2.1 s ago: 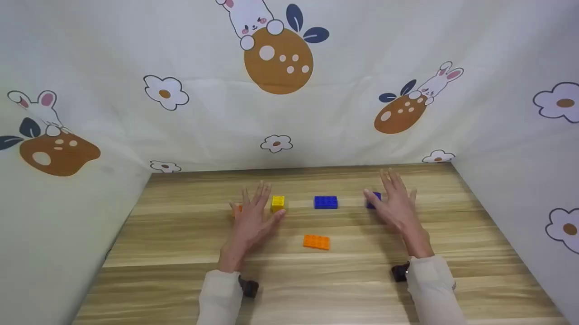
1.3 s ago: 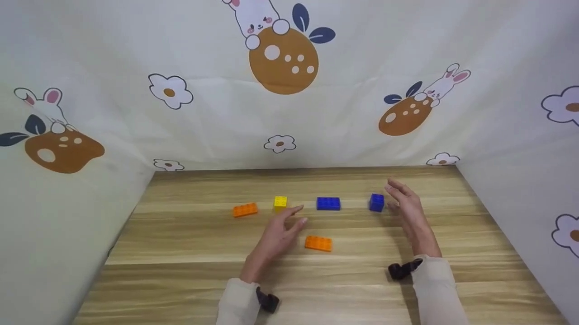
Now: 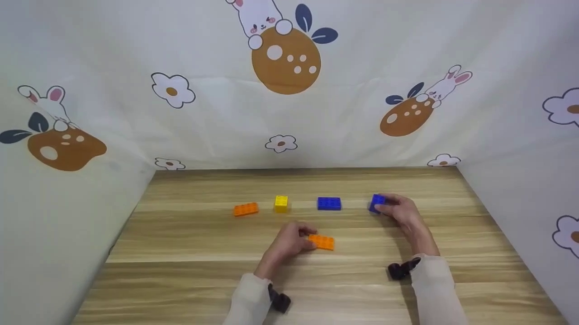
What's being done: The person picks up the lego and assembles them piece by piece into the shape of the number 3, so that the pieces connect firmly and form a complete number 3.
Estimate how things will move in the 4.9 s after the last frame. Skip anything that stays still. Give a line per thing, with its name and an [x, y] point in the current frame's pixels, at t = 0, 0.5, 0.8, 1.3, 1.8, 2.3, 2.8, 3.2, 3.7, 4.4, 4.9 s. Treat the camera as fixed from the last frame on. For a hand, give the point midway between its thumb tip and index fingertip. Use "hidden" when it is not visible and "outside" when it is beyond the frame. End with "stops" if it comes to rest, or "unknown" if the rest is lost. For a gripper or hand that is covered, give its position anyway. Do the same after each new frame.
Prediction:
square blue lego brick: [376, 203] [368, 196] [361, 197] [340, 208] [331, 223] [329, 232] stops
right hand: [374, 202] [367, 196] [359, 197] [339, 209] [329, 225] [328, 236] [328, 237] [328, 239] [327, 239] [327, 236] [335, 207]

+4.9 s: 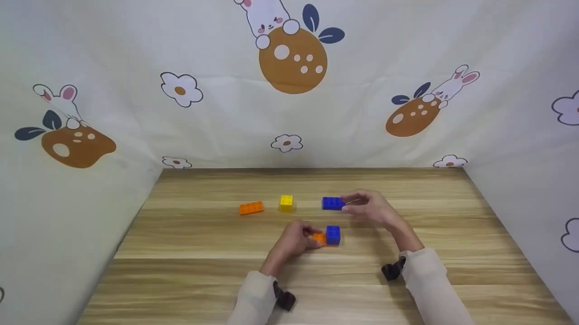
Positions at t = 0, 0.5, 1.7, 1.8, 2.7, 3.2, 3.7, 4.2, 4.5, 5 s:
long blue lego brick: [334, 204] [334, 204] [334, 204] [333, 204] [330, 202] [329, 213] [328, 223] [328, 226] stops
right hand: [340, 207] [340, 198] [336, 206] [335, 205] [332, 203] [333, 215] [331, 225] [330, 229] stops

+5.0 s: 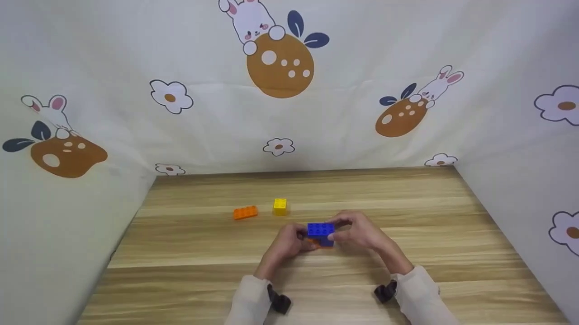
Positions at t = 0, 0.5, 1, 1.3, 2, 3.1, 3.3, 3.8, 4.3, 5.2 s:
square yellow lego brick: [280, 207] [280, 207] [280, 207] [280, 207] [280, 207] [285, 206] [290, 204] [316, 212] [327, 219] [328, 222]
left hand: [311, 246] [312, 245] [306, 241] [300, 235] [269, 212] [281, 208] [287, 207] [314, 213] [324, 221] [325, 225]

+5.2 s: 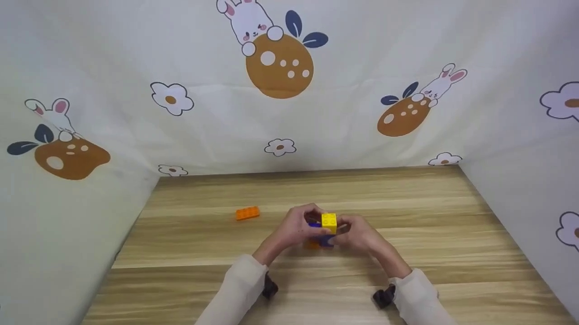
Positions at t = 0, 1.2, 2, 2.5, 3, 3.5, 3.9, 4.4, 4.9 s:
flat orange lego plate: [247, 213] [247, 213] [247, 213] [247, 213] [247, 213] [245, 213] [247, 212] [255, 206] [280, 201]
left hand: [327, 225] [326, 227] [312, 216] [257, 209] [242, 207] [245, 210] [244, 214] [253, 211] [279, 205]

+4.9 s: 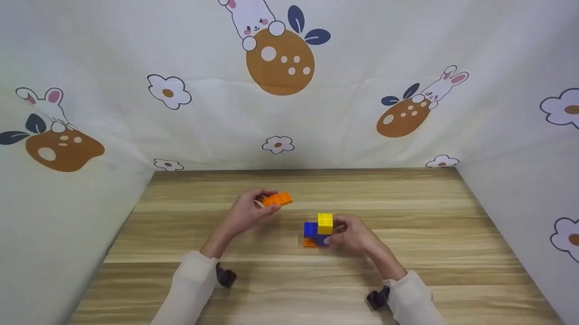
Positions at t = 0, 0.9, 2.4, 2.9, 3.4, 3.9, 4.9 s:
flat orange lego plate: [277, 200] [318, 213] [319, 217] stops
left hand: [275, 203] [316, 215] stops

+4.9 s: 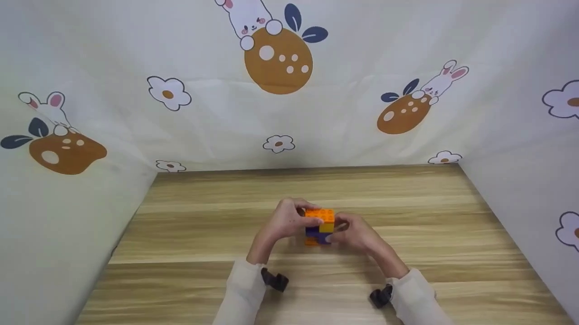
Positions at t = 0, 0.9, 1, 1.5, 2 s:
flat orange lego plate: [313, 242] [320, 235] [321, 235] [325, 232] [326, 233]
square blue lego brick: [324, 240] [328, 227] [328, 226] stops
long blue lego brick: [316, 233] [322, 213] stops
square yellow lego brick: [327, 227] [330, 203] stops
flat orange lego plate: [320, 216] [323, 190] stops
left hand: [318, 217] [308, 203] [310, 205] [311, 210] [313, 220]
right hand: [323, 234] [327, 214] [327, 212] [333, 208] [332, 213]

